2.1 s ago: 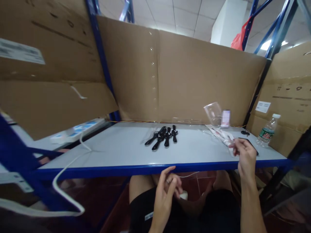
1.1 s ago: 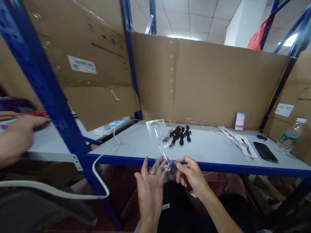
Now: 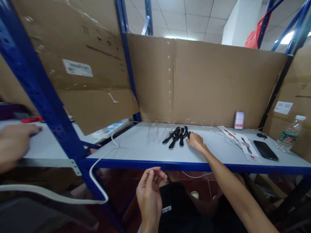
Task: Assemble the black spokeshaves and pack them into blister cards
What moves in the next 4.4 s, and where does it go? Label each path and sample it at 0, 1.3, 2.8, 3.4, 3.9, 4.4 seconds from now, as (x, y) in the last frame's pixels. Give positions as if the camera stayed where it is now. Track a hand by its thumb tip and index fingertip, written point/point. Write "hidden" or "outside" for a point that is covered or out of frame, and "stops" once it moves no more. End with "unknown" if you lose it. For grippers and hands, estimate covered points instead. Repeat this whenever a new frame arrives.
clear plastic blister shell: (193, 135) (155, 184) (202, 188) (200, 187) (202, 198) (214, 199)
black spokeshave: (187, 133) (187, 133) (203, 181) (200, 180) (224, 198) hidden
left hand: (155, 169)/(159, 170) (139, 171)/(151, 159) (191, 177)/(199, 171) (191, 177)/(201, 173) (187, 175)/(195, 168) (205, 178)/(218, 179)
right hand: (188, 140)/(191, 138) (189, 160)/(191, 168) (213, 196)/(206, 197) (209, 198)/(204, 194) (248, 208)/(246, 206) unknown

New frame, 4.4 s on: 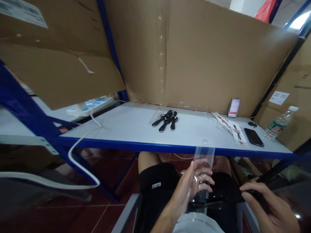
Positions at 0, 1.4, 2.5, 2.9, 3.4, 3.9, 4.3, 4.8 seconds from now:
clear plastic blister shell: (202, 178) (174, 169) (138, 164) (129, 165) (138, 166) (130, 156) hidden hidden
black spokeshave: hidden (173, 165) (136, 163) (127, 164) (134, 162) (133, 157) hidden hidden
printed backing card: (237, 133) (234, 130) (209, 184) (202, 194) (206, 193) (179, 184) (188, 173) (171, 166)
left hand: (194, 160)/(207, 161) (167, 159)/(176, 152) (118, 162)/(135, 146) (106, 165)/(125, 149) (119, 161)/(134, 147) (134, 163)/(149, 149) (180, 166)/(193, 163) (165, 161)/(177, 155)

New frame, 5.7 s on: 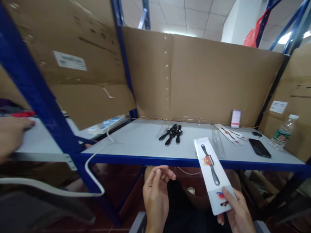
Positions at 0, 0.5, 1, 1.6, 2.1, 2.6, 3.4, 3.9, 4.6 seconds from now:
clear plastic blister shell: (161, 132) (161, 132) (161, 132) (161, 132) (164, 127) (152, 179) (163, 184) (170, 186) (190, 192)
black spokeshave: (179, 133) (179, 133) (179, 133) (179, 133) (179, 133) (179, 133) (186, 136) (189, 144) (195, 164)
printed backing card: (210, 167) (141, 149) (148, 132) stops
left hand: (161, 169)/(166, 169) (103, 192)/(113, 193) (125, 180)/(131, 183) (130, 176)/(136, 180) (140, 172)/(145, 175) (134, 166)/(150, 155) (147, 161)/(158, 152) (158, 161)/(167, 153) (179, 166)/(183, 158)
right hand: (222, 187)/(218, 198) (146, 150)/(145, 156) (154, 157)/(151, 158) (183, 141)/(182, 143) (168, 129)/(169, 132) (171, 182)/(178, 196) (185, 141)/(188, 141) unknown

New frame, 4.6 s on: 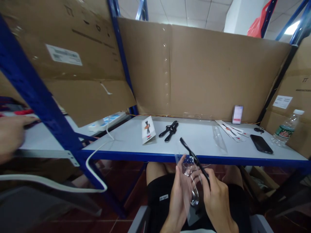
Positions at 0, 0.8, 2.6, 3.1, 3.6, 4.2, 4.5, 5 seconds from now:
clear plastic blister shell: (190, 188) (198, 187) (207, 192) (208, 193) (207, 190) (141, 179) (136, 176) (134, 177)
black spokeshave: (195, 161) (207, 167) (217, 190) (209, 182) (205, 181) (136, 172) (130, 171) (128, 172)
black spokeshave: (172, 131) (172, 131) (172, 131) (172, 131) (172, 131) (172, 131) (171, 133) (182, 135)
black spokeshave: (167, 129) (167, 129) (167, 129) (167, 129) (167, 129) (167, 129) (165, 130) (175, 134)
left hand: (179, 163)/(184, 154) (188, 167)/(191, 157) (201, 172)/(213, 169) (203, 174)/(214, 169) (200, 172)/(216, 172) (125, 174)/(141, 158) (119, 173)/(135, 158) (120, 173)/(134, 157)
right hand: (203, 175)/(199, 171) (224, 186)/(222, 183) (229, 166)/(227, 162) (214, 158)/(211, 152) (218, 156)/(214, 151) (183, 139)/(176, 131) (174, 136)/(164, 130) (169, 131)/(178, 129)

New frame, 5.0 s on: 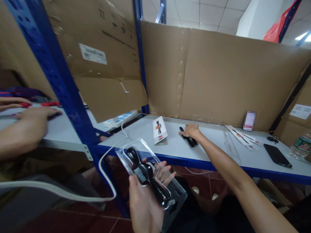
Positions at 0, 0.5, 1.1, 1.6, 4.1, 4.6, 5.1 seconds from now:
clear plastic blister shell: (151, 180) (149, 177) (170, 176) (177, 176) (151, 177) (141, 181) (143, 182)
black spokeshave: (144, 173) (144, 173) (165, 172) (174, 172) (146, 176) (137, 182) (141, 182)
printed backing card: (238, 137) (238, 137) (238, 137) (238, 137) hidden hidden (221, 213)
left hand: (136, 174)/(148, 158) (137, 174)/(150, 158) (161, 171)/(173, 161) (170, 172)/(181, 164) (133, 178)/(149, 160) (118, 191)/(136, 164) (126, 189)/(142, 165)
right hand: (179, 133)/(187, 131) (193, 119)/(200, 121) (228, 157)/(233, 148) (235, 149)/(237, 139) unknown

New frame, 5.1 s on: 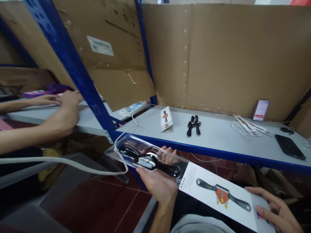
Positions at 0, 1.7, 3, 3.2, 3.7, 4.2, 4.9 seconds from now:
black spokeshave: (197, 124) (197, 124) (197, 124) (197, 124) (197, 124) (203, 125) (219, 132)
printed backing card: (222, 195) (178, 138) (180, 120) stops
right hand: (252, 205)/(245, 191) (182, 146)/(181, 150) (232, 129)/(234, 124) (243, 133)/(240, 130) (205, 130)/(206, 129) (205, 132)/(206, 128) (227, 134)/(230, 135)

